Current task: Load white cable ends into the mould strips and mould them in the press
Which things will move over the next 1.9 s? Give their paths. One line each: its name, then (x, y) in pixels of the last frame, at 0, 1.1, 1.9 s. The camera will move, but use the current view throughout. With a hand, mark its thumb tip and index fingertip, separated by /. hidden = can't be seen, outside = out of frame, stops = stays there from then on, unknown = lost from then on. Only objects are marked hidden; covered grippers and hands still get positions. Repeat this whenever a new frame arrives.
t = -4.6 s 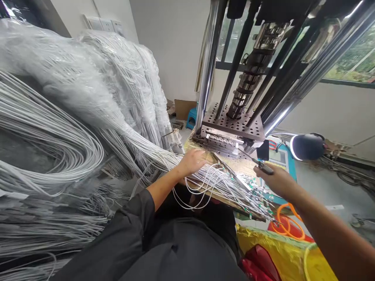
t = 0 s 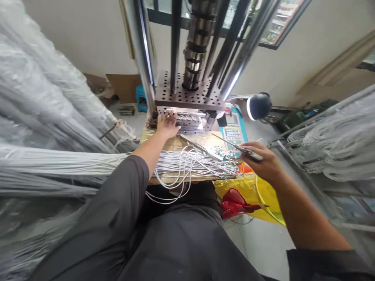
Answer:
air blow gun with orange hose: (250, 154) (277, 170) (274, 168)
right hand: (241, 155)/(238, 150) (276, 168)/(272, 164) (275, 168)/(276, 167)

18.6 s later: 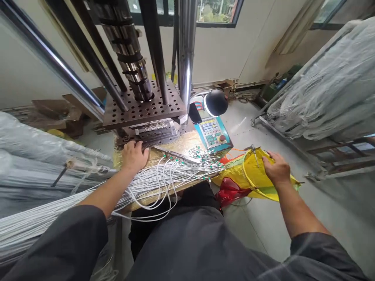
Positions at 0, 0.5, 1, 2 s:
left hand: (149, 149)/(144, 143) (149, 148)/(143, 142) (147, 147)/(143, 141) (170, 158)/(170, 151)
right hand: (263, 158)/(263, 154) (172, 128)/(169, 121) unknown

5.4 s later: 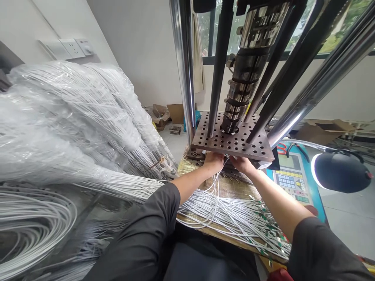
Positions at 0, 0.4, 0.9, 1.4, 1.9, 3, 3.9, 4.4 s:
long metal mould strip: hidden hidden hidden hidden hidden hidden (223, 159) (232, 162)
right hand: (226, 156)/(223, 152) (230, 163)/(223, 158) (226, 162)/(217, 153) unknown

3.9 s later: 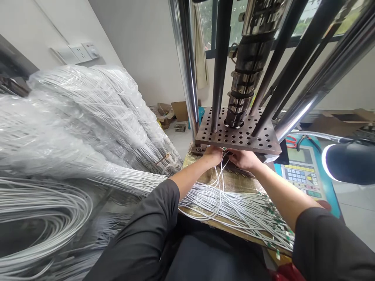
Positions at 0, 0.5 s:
long metal mould strip: (228, 155) (237, 157)
left hand: (221, 153)/(221, 154) (231, 160)/(232, 158)
right hand: (232, 157)/(227, 150) (242, 162)/(238, 151)

